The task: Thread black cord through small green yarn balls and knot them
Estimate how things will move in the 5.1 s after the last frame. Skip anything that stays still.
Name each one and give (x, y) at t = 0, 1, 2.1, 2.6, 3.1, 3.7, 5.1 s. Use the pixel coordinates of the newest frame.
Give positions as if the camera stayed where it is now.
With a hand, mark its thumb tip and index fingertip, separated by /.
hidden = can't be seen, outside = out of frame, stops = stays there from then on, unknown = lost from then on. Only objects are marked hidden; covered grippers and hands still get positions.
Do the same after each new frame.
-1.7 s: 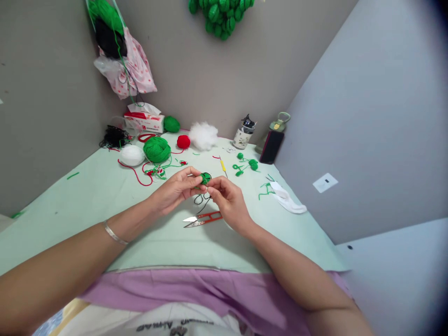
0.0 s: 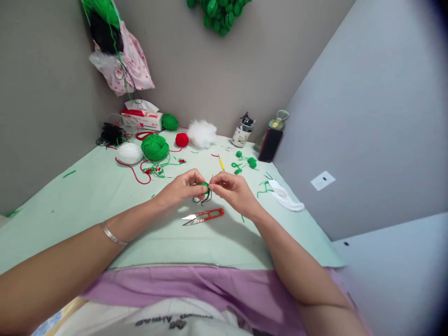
small green yarn ball: (205, 186) (202, 194) (204, 179) (204, 178) (205, 180) (205, 181) (207, 196)
black cord with needle: (208, 195) (228, 186) (218, 193) (217, 193) (210, 195) (210, 192) (225, 193)
left hand: (209, 189)/(203, 187) (208, 196)/(206, 193) (206, 182)/(207, 174) (205, 182)/(206, 175) (206, 184)/(203, 177) (208, 186)/(206, 180) (207, 203)/(214, 197)
right hand: (210, 186)/(212, 190) (255, 154)/(253, 157) (220, 184)/(214, 188) (220, 186)/(214, 189) (215, 188)/(210, 190) (211, 183)/(213, 186) (240, 160)/(242, 169)

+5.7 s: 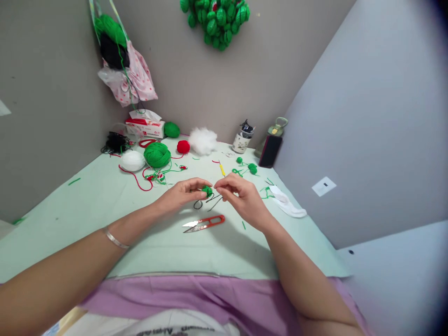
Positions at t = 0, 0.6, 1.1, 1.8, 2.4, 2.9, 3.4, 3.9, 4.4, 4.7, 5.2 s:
black cord with needle: (215, 200) (216, 201) (215, 203) (218, 209) (210, 205) (211, 204) (211, 202) (210, 202) (210, 203) (206, 203) (205, 203)
left hand: (208, 194)/(212, 186) (207, 194)/(208, 185) (206, 199)/(205, 189) (210, 201)/(211, 193) (207, 191)/(205, 182) (205, 187)/(204, 182) (208, 190)/(204, 187) (205, 188)/(206, 186) (209, 193)/(207, 188) (209, 196)/(206, 190) (211, 198)/(206, 192)
right hand: (220, 189)/(215, 192) (219, 192)/(214, 195) (216, 195)/(211, 198) (220, 195)/(213, 199) (214, 192)/(211, 192) (216, 191)/(210, 189) (212, 189)/(214, 191) (215, 190)/(211, 189) (212, 190)/(213, 189) (213, 194)/(207, 187) (212, 194)/(204, 192)

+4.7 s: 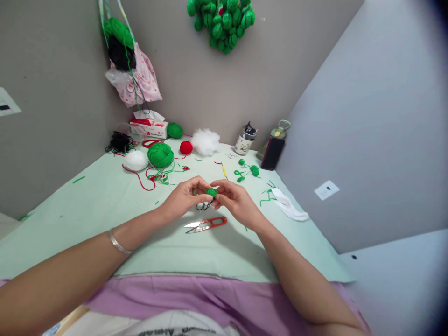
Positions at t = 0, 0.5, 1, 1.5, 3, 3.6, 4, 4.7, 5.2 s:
black cord with needle: (209, 204) (208, 204) (216, 196) (227, 196) (215, 190) (214, 186) (213, 189) (213, 186) (213, 192)
left hand: (213, 197)/(210, 191) (214, 199)/(209, 193) (214, 206)/(210, 201) (210, 200)/(207, 195) (211, 196)/(210, 189) stops
right hand: (216, 195)/(211, 188) (216, 195)/(207, 193) (221, 191)/(217, 193) (247, 173)/(246, 176) (223, 194)/(218, 198) (217, 190)/(220, 195) (215, 194)/(215, 198) (219, 194)/(212, 195) (215, 194)/(214, 194)

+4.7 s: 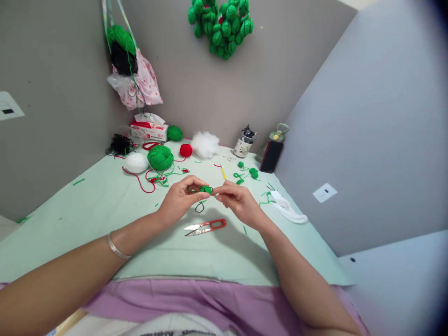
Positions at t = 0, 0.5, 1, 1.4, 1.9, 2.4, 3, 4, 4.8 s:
small green yarn ball: (206, 189) (207, 191) (207, 192) (207, 194) (207, 198) (210, 206) (210, 208) (197, 186) (200, 189)
red thread snips: (206, 227) (206, 227) (206, 227) (206, 227) (206, 227) (206, 227) (206, 227) (206, 227) (213, 193)
black cord with needle: (212, 189) (212, 195) (212, 199) (211, 199) (210, 195) (216, 196) (223, 199) (210, 195) (216, 198)
left hand: (211, 195)/(207, 190) (211, 196)/(206, 191) (211, 196)/(206, 192) (212, 199)/(210, 193) (211, 203)/(210, 200) (216, 214)/(212, 210) (214, 199)/(216, 206) (200, 179)/(207, 180) (206, 196)/(211, 180)
right hand: (219, 197)/(212, 197) (215, 197)/(214, 197) (213, 198)/(214, 197) (210, 199)/(211, 194) (213, 197)/(210, 196) (221, 186)/(223, 189) (231, 177)/(234, 184) (213, 219)/(210, 214) (218, 194)/(216, 200)

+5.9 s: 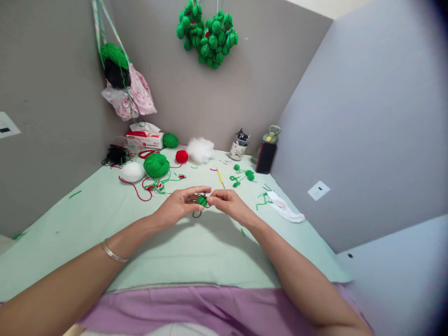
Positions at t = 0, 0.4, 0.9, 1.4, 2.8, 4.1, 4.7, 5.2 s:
small green yarn ball: (202, 201) (189, 194) (178, 192) (166, 190) stops
small green yarn ball: (251, 176) (251, 176) (251, 176) (251, 176) (251, 176) (251, 176) (251, 176) (209, 205)
red thread snips: (211, 200) (207, 224) stops
black cord with needle: (208, 204) (201, 199) (203, 194) (206, 192) (213, 194) (219, 210) hidden hidden
left hand: (205, 208)/(211, 189) (193, 200)/(202, 183) (178, 174)/(176, 164) (197, 201)/(199, 203) (202, 204)/(203, 204) (218, 216)/(220, 213) (204, 201)/(206, 196) (207, 202)/(209, 196)
right hand: (209, 198)/(213, 207) (213, 201)/(210, 206) (217, 209)/(213, 211) (219, 210)/(215, 212) (223, 203)/(218, 204) (221, 196)/(218, 198) (252, 167)/(255, 166) (230, 182)/(229, 188)

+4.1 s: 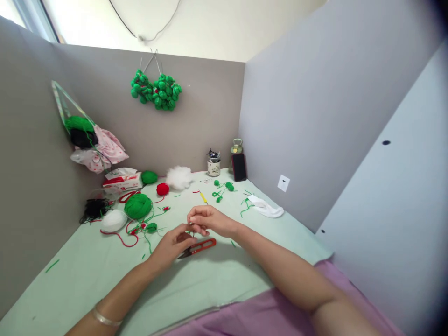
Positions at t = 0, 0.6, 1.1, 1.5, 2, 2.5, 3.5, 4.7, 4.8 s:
small green yarn ball: (230, 188) (230, 188) (195, 229) (180, 237) (170, 217) (178, 229) (176, 234) stops
black cord with needle: (192, 231) hidden hidden hidden (179, 218) (179, 220) (51, 253) stops
tangled black yarn bundle: (95, 208) (95, 208) (95, 208) (95, 208) (95, 208) (95, 208) (95, 208) (164, 180) (171, 184)
small black cord loop: (185, 242) (185, 242) (185, 242) (185, 242) (179, 235) (147, 242) (65, 259) hidden hidden
left hand: (197, 237)/(201, 233) (183, 228)/(185, 222) (185, 227)/(187, 221) (181, 239)/(185, 232) (168, 214)/(171, 211) (182, 231)/(184, 223) unknown
right hand: (191, 219)/(191, 220) (225, 180)/(228, 179) (205, 202)/(206, 207) (191, 207)/(187, 205) (194, 200)/(195, 201) (191, 204)/(191, 205) (209, 209)/(206, 211) (189, 177)/(191, 181) (190, 172)/(189, 175)

